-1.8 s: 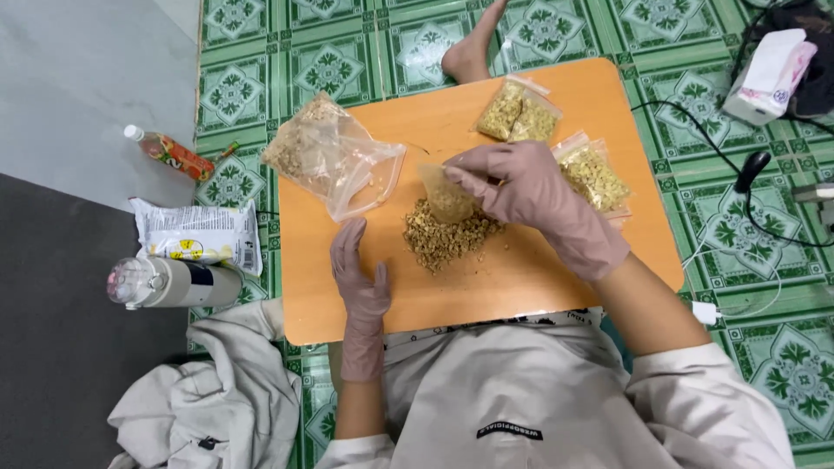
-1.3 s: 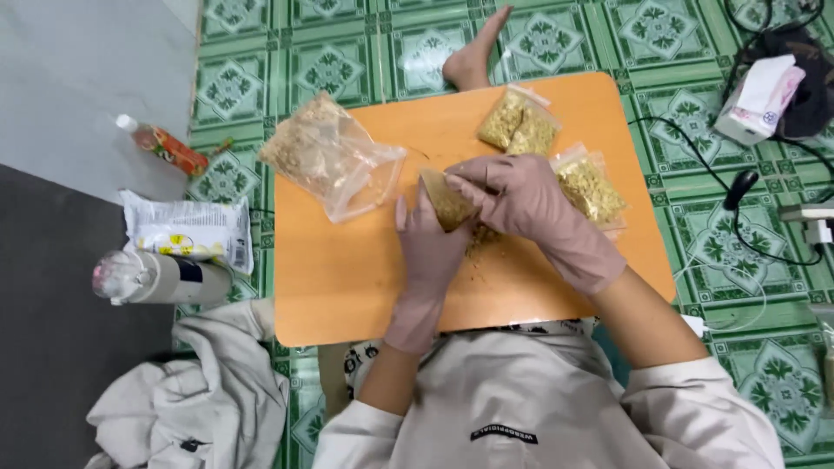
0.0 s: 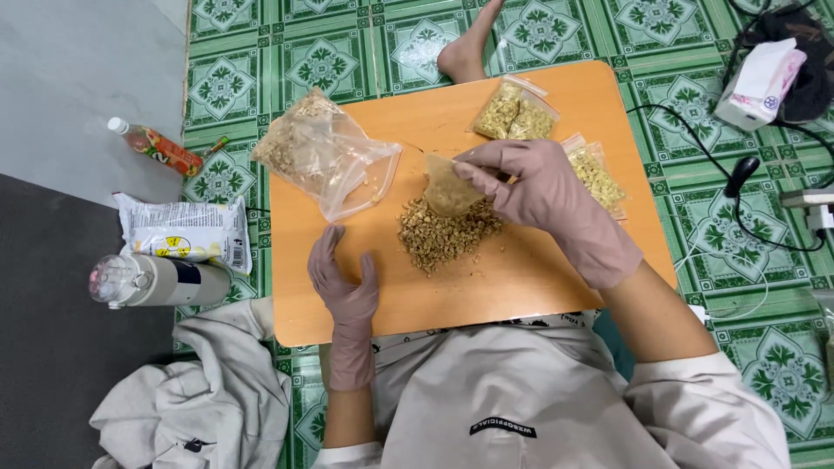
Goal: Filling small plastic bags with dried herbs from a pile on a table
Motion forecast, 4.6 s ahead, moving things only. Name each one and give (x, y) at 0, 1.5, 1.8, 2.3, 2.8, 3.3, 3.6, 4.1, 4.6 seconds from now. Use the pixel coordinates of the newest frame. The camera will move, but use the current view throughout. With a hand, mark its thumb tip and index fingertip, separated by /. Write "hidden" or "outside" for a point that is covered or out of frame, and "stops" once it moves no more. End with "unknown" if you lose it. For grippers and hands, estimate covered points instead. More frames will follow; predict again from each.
small clear zip bag with herb dust: (450, 185) (448, 179) (450, 178) (449, 172) (443, 176) (446, 174) stops
left hand: (371, 253)/(337, 229) (423, 185)/(426, 170) (423, 188)/(421, 178) (421, 187)/(419, 183) (418, 194)/(419, 187) (421, 193)/(415, 171) (419, 190)/(411, 172) (417, 185)/(416, 166) (430, 197)/(427, 179)
right hand: (474, 176)/(462, 162) (471, 199)/(472, 167) (475, 188)/(482, 176) (469, 180)/(475, 173) (460, 188)/(471, 182) (453, 190)/(464, 179) (463, 182)/(470, 176) (464, 177)/(469, 170) (464, 190)/(471, 180)

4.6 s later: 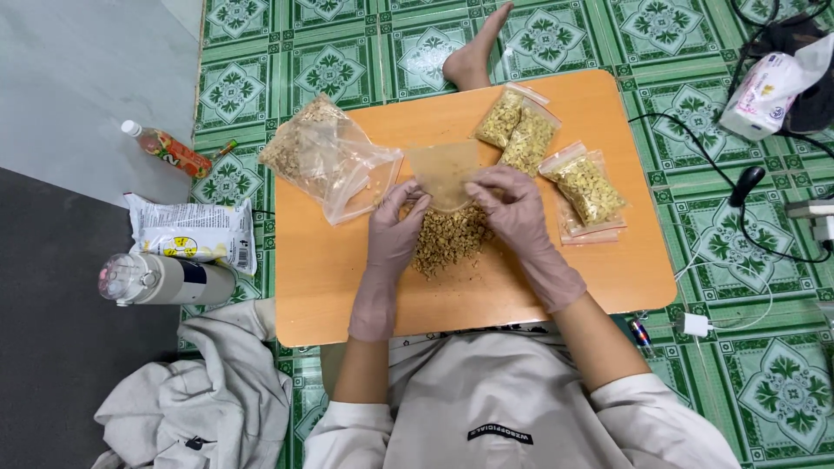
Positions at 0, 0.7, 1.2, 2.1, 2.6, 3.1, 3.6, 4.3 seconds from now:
small clear zip bag with herb dust: (446, 173) (443, 160) (442, 162) (560, 179) (652, 218) (709, 227) (724, 211) (634, 188)
small zip bag of yellow-green herbs: (586, 188) (586, 188) (586, 188) (586, 188) (586, 188) (578, 182) (594, 167) (587, 163)
left hand: (429, 199)/(426, 181) (417, 190)/(416, 167) (410, 185)/(404, 156) (508, 204)/(499, 150) (542, 229)/(550, 218) (587, 181)/(603, 181) (569, 162)/(609, 142) (555, 177)/(597, 135)
right hand: (462, 192)/(470, 183) (466, 179)/(475, 169) (463, 180)/(471, 169) (552, 178)/(557, 167) (584, 250)/(591, 203) (691, 231)/(710, 212) (693, 205)/(693, 198) (619, 191)/(621, 211)

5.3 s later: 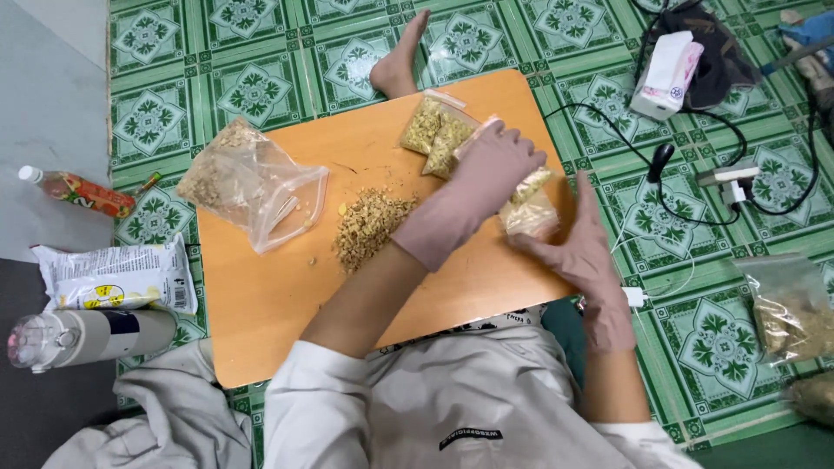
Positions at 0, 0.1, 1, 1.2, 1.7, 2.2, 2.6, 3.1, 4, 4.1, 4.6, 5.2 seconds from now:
small clear zip bag with herb dust: (532, 216) (514, 205) stops
small zip bag of brownish herbs: hidden hidden hidden hidden hidden hidden hidden hidden (237, 159) (242, 164) (289, 226) (313, 254)
large clear zip bag: (250, 185) (250, 185) (250, 185) (250, 185) (250, 185) (241, 173) (238, 172) (238, 167) (228, 157) (235, 160) (212, 180) (212, 180)
left hand: (510, 158)/(527, 166) (528, 166)/(535, 172) (472, 190)/(441, 148) (453, 210)/(457, 165) (399, 217)/(422, 168) (283, 200)/(287, 207) (274, 206)/(278, 213) (273, 202)/(276, 212) (184, 141)/(188, 150) (188, 146)/(194, 154) (256, 223)/(255, 224) (286, 257)/(294, 250)
right hand: (510, 241)/(580, 167) (523, 234)/(598, 172) (430, 294)/(434, 299) (431, 303)/(450, 320) (415, 316)/(432, 324) (535, 225)/(525, 241) (535, 222)/(521, 236) (538, 220)/(523, 237) (530, 221)/(517, 236) (529, 222)/(514, 237) (517, 232)/(513, 232) (298, 318)/(315, 200)

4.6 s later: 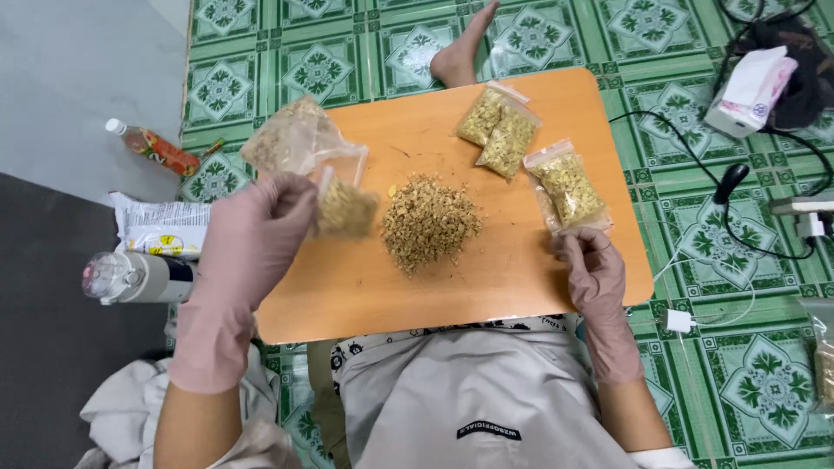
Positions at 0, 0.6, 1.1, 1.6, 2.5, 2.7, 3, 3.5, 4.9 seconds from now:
small zip bag of brownish herbs: (344, 207) (364, 237) (389, 187) (318, 201) (341, 264) (363, 269) stops
left hand: (315, 201)/(313, 202) (339, 236)/(347, 231) (366, 162)/(374, 169) (285, 191)/(292, 199) (329, 258)/(334, 256) (354, 258)/(355, 269) (351, 268)/(353, 266) (353, 269)/(354, 267) (351, 269)/(333, 282)
right hand: (566, 238)/(561, 238) (344, 295)/(375, 184) (391, 227)/(417, 154) (394, 234)/(394, 191) (359, 257)/(356, 245) (364, 251)/(365, 269) (363, 250)/(365, 267) (361, 257)/(366, 267) (369, 276)/(382, 280)

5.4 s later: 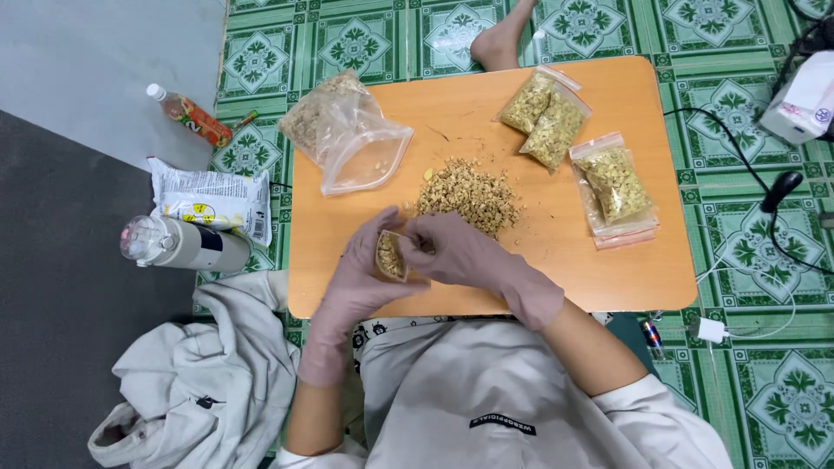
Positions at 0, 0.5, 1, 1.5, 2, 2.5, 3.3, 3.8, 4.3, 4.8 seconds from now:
small zip bag of brownish herbs: (392, 255) (434, 209) (438, 200) (428, 200) (442, 205) (414, 172) (432, 172) (447, 175) (462, 178) (464, 181)
left hand: (434, 295)/(394, 214) (433, 247)/(437, 198) (411, 229)/(425, 180) (404, 230)/(418, 183) (411, 223)/(430, 179) (442, 211)/(437, 172) (443, 178)/(441, 165) (475, 167)/(461, 146) (423, 168)/(427, 140) (439, 172)/(432, 161)
right hand: (410, 250)/(427, 256) (481, 180)/(477, 198) (470, 211)/(463, 162) (424, 247)/(442, 209) (438, 257)/(459, 197) (462, 230)/(493, 167) (443, 219)/(463, 171) (439, 221)/(460, 169) (464, 196)/(461, 161) (499, 148)/(489, 136)

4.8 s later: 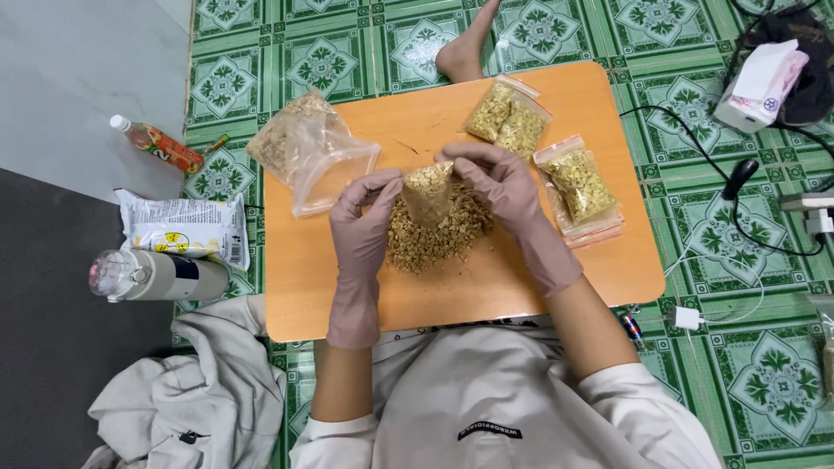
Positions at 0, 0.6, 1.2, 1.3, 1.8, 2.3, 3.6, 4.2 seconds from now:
left hand: (402, 186)/(395, 175) (403, 189)/(401, 194) (385, 188)/(395, 186) (390, 185)/(393, 191) (429, 200)/(420, 171) (435, 189)/(400, 147) (404, 188)/(408, 174) (396, 184)/(398, 174)
right hand: (458, 159)/(448, 148) (457, 169)/(454, 172) (454, 172)/(449, 165) (450, 173)/(447, 166) (448, 165)/(442, 168) (445, 190)/(431, 175) (449, 183)/(458, 170) (444, 181)/(444, 180)

